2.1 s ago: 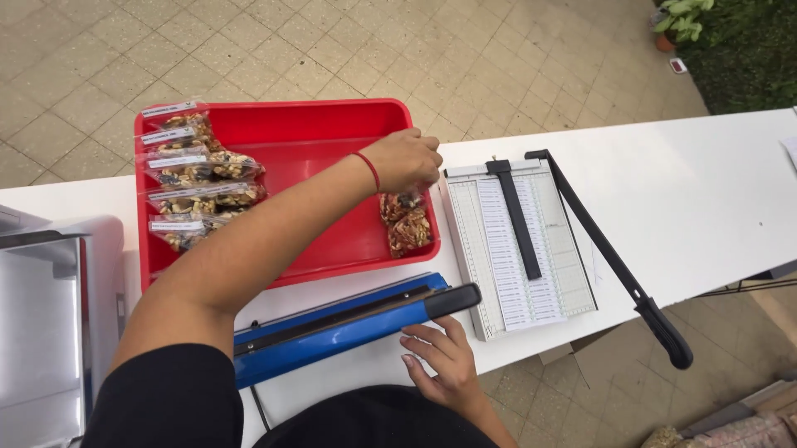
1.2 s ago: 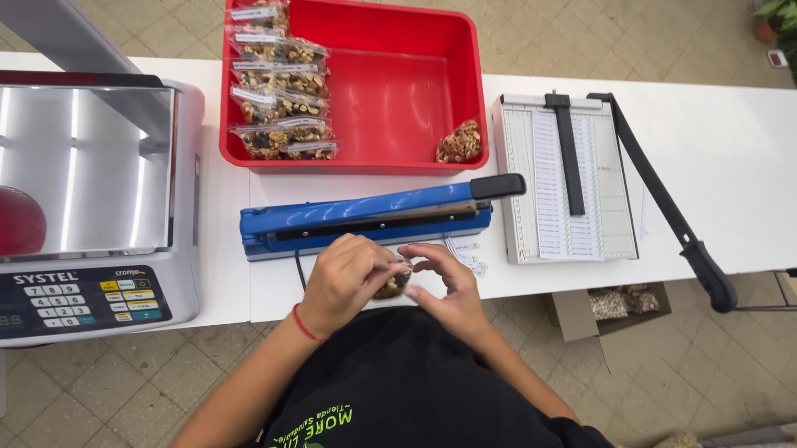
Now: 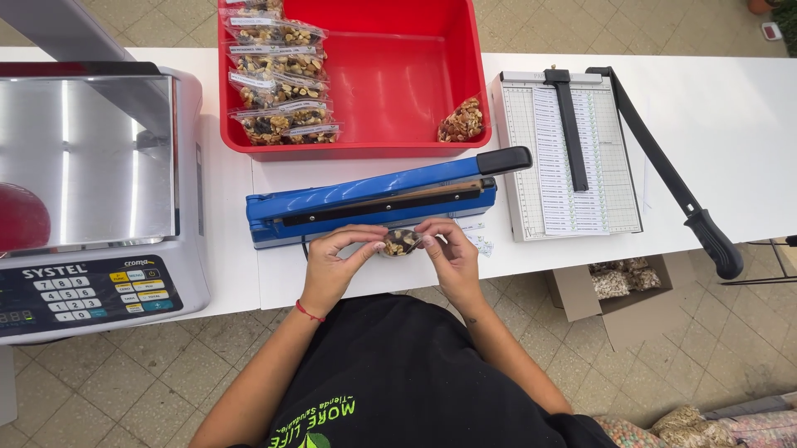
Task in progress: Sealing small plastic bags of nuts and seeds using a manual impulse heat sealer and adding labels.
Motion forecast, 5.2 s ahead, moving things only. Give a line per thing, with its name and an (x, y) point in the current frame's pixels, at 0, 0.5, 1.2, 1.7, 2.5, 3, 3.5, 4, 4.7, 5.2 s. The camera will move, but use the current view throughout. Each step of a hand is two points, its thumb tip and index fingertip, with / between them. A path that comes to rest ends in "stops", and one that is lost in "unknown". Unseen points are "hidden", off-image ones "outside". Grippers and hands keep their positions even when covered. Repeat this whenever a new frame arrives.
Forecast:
clear bag of mixed nuts and raisins: (400, 241) (401, 243) (402, 242) (394, 244) (389, 233) (387, 238) (387, 234) stops
left hand: (384, 244)/(386, 237) (397, 246)/(394, 230) (385, 239)/(388, 233) (406, 259)/(408, 243) (385, 218)/(393, 231) (384, 220)/(393, 233) (381, 217)/(393, 230) (383, 222)/(390, 229) stops
right hand: (426, 234)/(422, 235) (414, 239)/(412, 235) (418, 234)/(414, 235) (400, 206)/(398, 208) (408, 189)/(412, 180) (400, 244)/(356, 204) (410, 241)/(386, 189) (413, 247)/(367, 207) (408, 238)/(371, 189) (572, 144)/(533, 120)

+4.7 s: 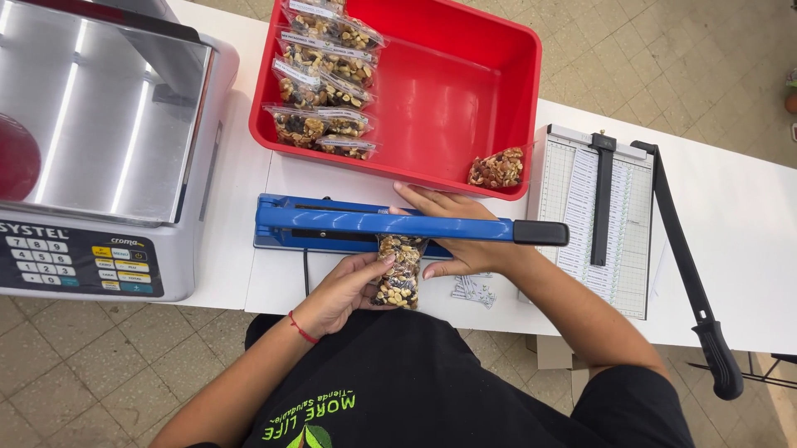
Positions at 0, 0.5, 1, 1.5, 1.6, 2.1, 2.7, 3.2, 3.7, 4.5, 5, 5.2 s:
blue heat sealer arm with black handle: (412, 225) (412, 225) (404, 225) (400, 224) (399, 224) (398, 228) (396, 229) (395, 231) (400, 226) (414, 221) stops
right hand: (421, 283)/(393, 219) (618, 237)/(582, 198) (495, 225)/(486, 225) (503, 217)/(492, 223) (498, 219)/(487, 225) (496, 228)/(484, 225) (496, 231)/(484, 226) (496, 233)/(484, 227) (499, 226)/(489, 219) (428, 286)/(416, 224) (425, 288)/(392, 231) (408, 284)/(372, 227)

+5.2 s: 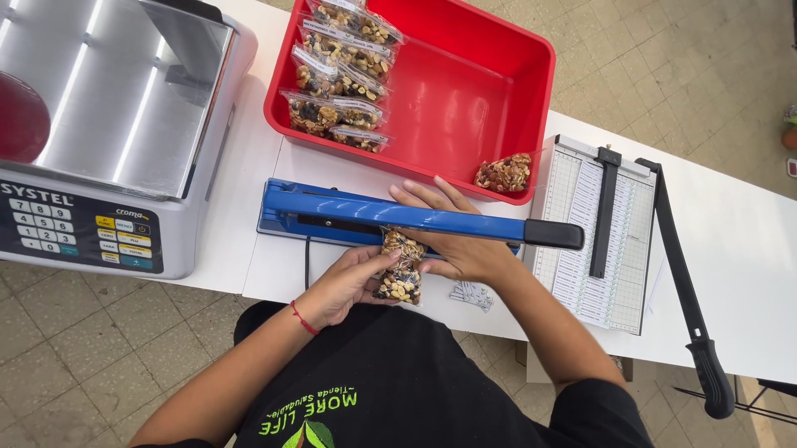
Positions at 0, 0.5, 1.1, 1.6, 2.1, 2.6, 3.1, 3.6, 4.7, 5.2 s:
clear bag of mixed nuts and raisins: (402, 265) (402, 264) (403, 265) (403, 264) (403, 263) (402, 264) (401, 273) (420, 271) (435, 271) (431, 269)
left hand: (403, 251)/(408, 258) (403, 251)/(408, 258) (404, 249)/(409, 258) (402, 250)/(408, 258) (403, 252)/(408, 258) (406, 258)/(410, 260) (413, 298)/(412, 255) (423, 285)/(437, 267) (430, 264)/(439, 267) (422, 260)/(430, 256)
right hand: (414, 280)/(381, 222) (430, 289)/(397, 227) (430, 287)/(395, 225) (444, 286)/(428, 222) (426, 223)/(433, 211) (426, 220)/(433, 220) (483, 248)/(485, 245) (467, 283)/(478, 278) (482, 316)/(487, 315) (489, 321)/(496, 309)

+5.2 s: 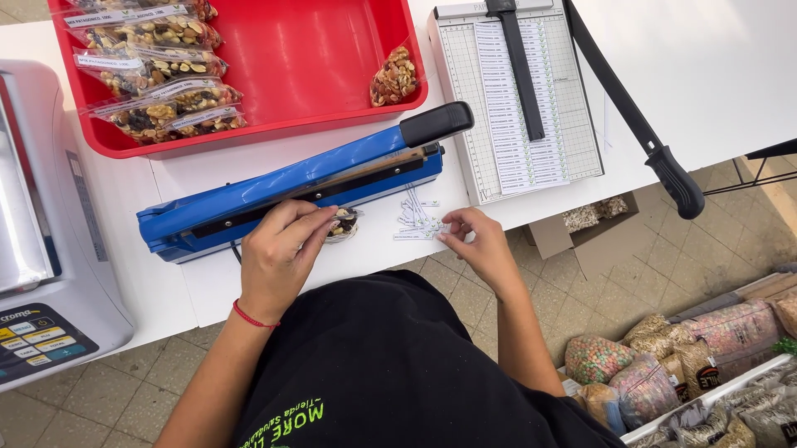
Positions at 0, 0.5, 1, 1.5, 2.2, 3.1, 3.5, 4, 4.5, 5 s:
clear bag of mixed nuts and raisins: (341, 224) (337, 227) (333, 231) (329, 233) (324, 235) (320, 239) (329, 245) (322, 242) stops
blue heat sealer arm with black handle: (311, 168) (311, 168) (311, 168) (311, 168) (311, 168) (311, 168) (311, 168) (311, 168) (299, 183) (300, 183)
small white label strip: hidden (420, 228) (399, 222) (339, 217) (324, 221) (317, 224) (316, 208) (306, 200) stops
left hand: (328, 219)/(334, 212) (320, 219)/(326, 211) (319, 219)/(321, 225) (316, 224)/(320, 228) (315, 226)/(319, 230) (332, 262)/(318, 214) (346, 244)/(337, 230) (335, 223)/(329, 232) (331, 222)/(328, 227) (330, 219)/(328, 222)
right hand: (442, 238)/(445, 223) (436, 237)/(437, 232) (413, 227)/(414, 220) (365, 218)/(352, 217) (344, 225)/(330, 221) (335, 237)/(327, 239) (326, 194)/(328, 186) (518, 132)/(462, 92) (402, 139)/(395, 143) (403, 145)/(394, 146)

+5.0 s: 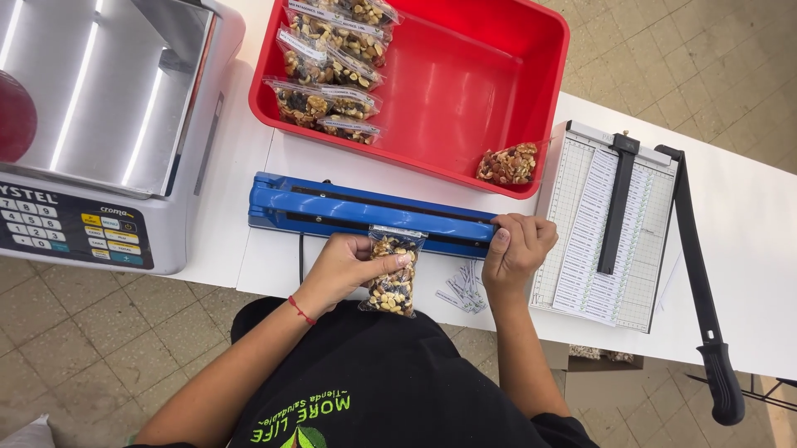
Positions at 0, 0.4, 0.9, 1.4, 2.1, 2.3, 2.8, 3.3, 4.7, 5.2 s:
clear bag of mixed nuts and raisins: (392, 273) (392, 270) (390, 267) (390, 269) (386, 273) (383, 277) (385, 278) (386, 275) (440, 281) outside
blue heat sealer arm with black handle: (398, 217) (397, 216) (397, 215) (406, 215) (420, 215) stops
left hand: (410, 261)/(401, 259) (409, 259)/(400, 257) (406, 257)/(398, 255) (407, 254)/(397, 255) (407, 260)/(399, 257) (406, 261)/(398, 259) (401, 261)/(395, 261) (408, 261)/(401, 262) (430, 298)/(444, 241) outside
right hand: (504, 230)/(490, 223) (505, 229)/(490, 223) (504, 229)/(490, 221) (512, 230)/(502, 218) (414, 286)/(413, 220) (412, 290)/(411, 219) (380, 290)/(364, 217) (417, 287)/(438, 211) (455, 280)/(467, 223) (483, 279)/(483, 240)

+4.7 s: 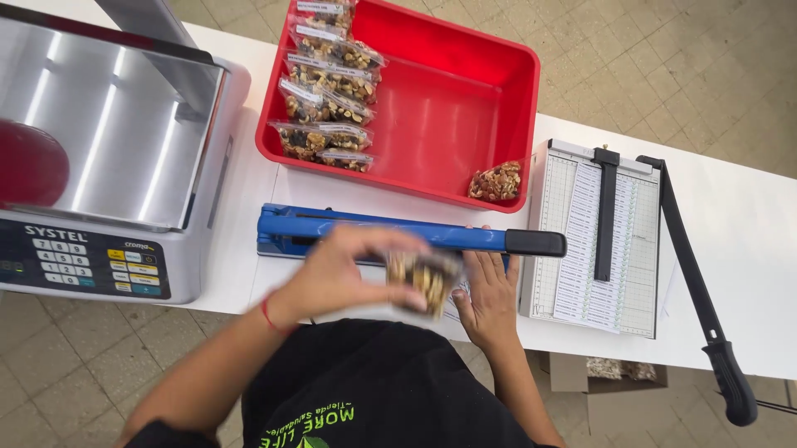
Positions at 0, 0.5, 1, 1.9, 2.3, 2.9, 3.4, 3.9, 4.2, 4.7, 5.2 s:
clear bag of mixed nuts and raisins: (421, 279) (398, 13) (388, 23) (371, 39) stops
clear bag of brown nuts: (496, 182) (496, 182) (496, 182) (522, 181) (378, 337) (392, 291) (394, 282) (396, 284) (398, 284) (395, 279) (392, 278)
left hand: (421, 303)/(429, 250) (390, 43)/(392, 13) (387, 36)/(392, 41) (545, 169)/(540, 157) (402, 314)/(395, 314) (409, 290)/(400, 283) (404, 305)/(408, 273) (402, 308)/(404, 273) (389, 288)/(391, 282) (384, 278)/(387, 268) (387, 285)/(388, 264)
right hand: (450, 293)/(458, 239) (476, 290)/(474, 254) (490, 262)/(490, 227) (469, 324)/(454, 282) (436, 345)/(422, 290) (409, 292)/(406, 284) (404, 304)/(434, 263) (414, 296)/(419, 293) (409, 296)/(418, 275) (419, 283)/(415, 282) (409, 287)/(414, 271)

